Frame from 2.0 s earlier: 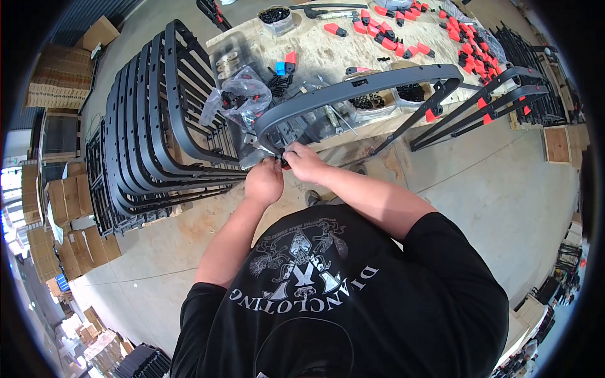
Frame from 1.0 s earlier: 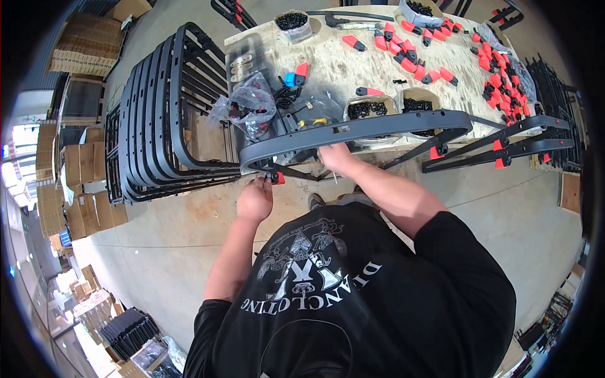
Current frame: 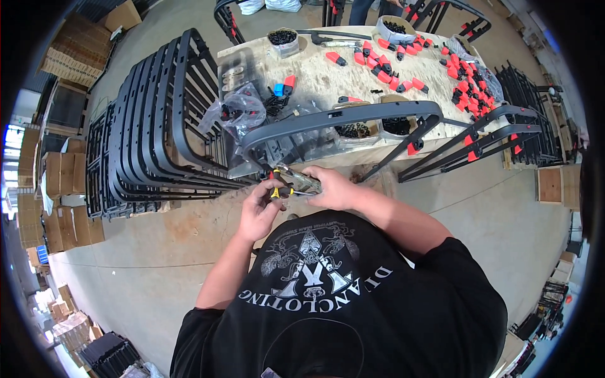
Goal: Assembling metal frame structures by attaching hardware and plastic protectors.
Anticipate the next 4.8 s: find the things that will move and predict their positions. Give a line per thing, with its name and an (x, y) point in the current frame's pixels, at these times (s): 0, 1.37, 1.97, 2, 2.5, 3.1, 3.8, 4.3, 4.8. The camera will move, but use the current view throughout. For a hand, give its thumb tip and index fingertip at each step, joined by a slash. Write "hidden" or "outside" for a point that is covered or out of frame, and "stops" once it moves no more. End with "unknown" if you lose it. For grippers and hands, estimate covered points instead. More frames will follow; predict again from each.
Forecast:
yellow and black T-handle hex key: (281, 193) (250, 174) stops
metal ratchet wrench with wrapped handle: (301, 181) (331, 204) (278, 189) (277, 189) (278, 201) (275, 199) (282, 185) (278, 201) (280, 189)
left hand: (282, 199)/(281, 185) (254, 168)/(252, 166) (254, 171)/(253, 172) stops
right hand: (307, 200)/(303, 177) (322, 215)/(330, 214) (278, 188)/(285, 183) (275, 190)/(282, 189) (271, 191)/(273, 191) (266, 190)/(268, 194) (272, 187)/(276, 187) (272, 196)/(273, 198) (276, 195)/(278, 190)

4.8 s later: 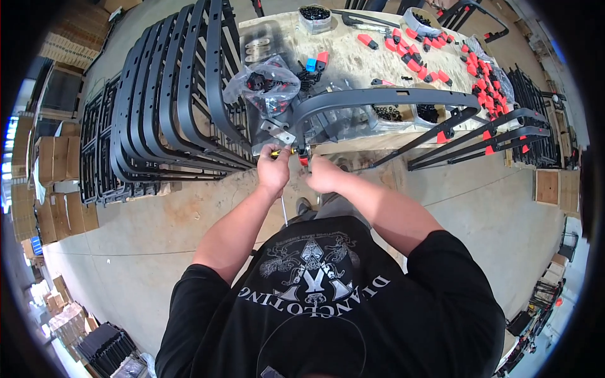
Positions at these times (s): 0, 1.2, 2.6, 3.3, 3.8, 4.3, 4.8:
yellow and black T-handle hex key: (279, 155) (273, 159) (423, 149) (455, 135) (443, 133) (448, 136) (450, 133)
metal ratchet wrench with wrapped handle: (312, 170) (308, 171) (414, 168) (421, 154) (438, 153) (427, 161) (440, 161)
left hand: (286, 148)/(282, 150) (293, 171)/(284, 169) (408, 162)/(404, 158) (431, 142)/(423, 135) (446, 143)/(441, 142) (431, 154)/(422, 154) (442, 154)/(439, 156)
right hand: (307, 176)/(308, 171) (303, 192)/(319, 173) (418, 145)/(405, 141) (456, 132)/(451, 133) (450, 125)/(441, 130) (451, 126)/(445, 135) (446, 129)/(445, 136)

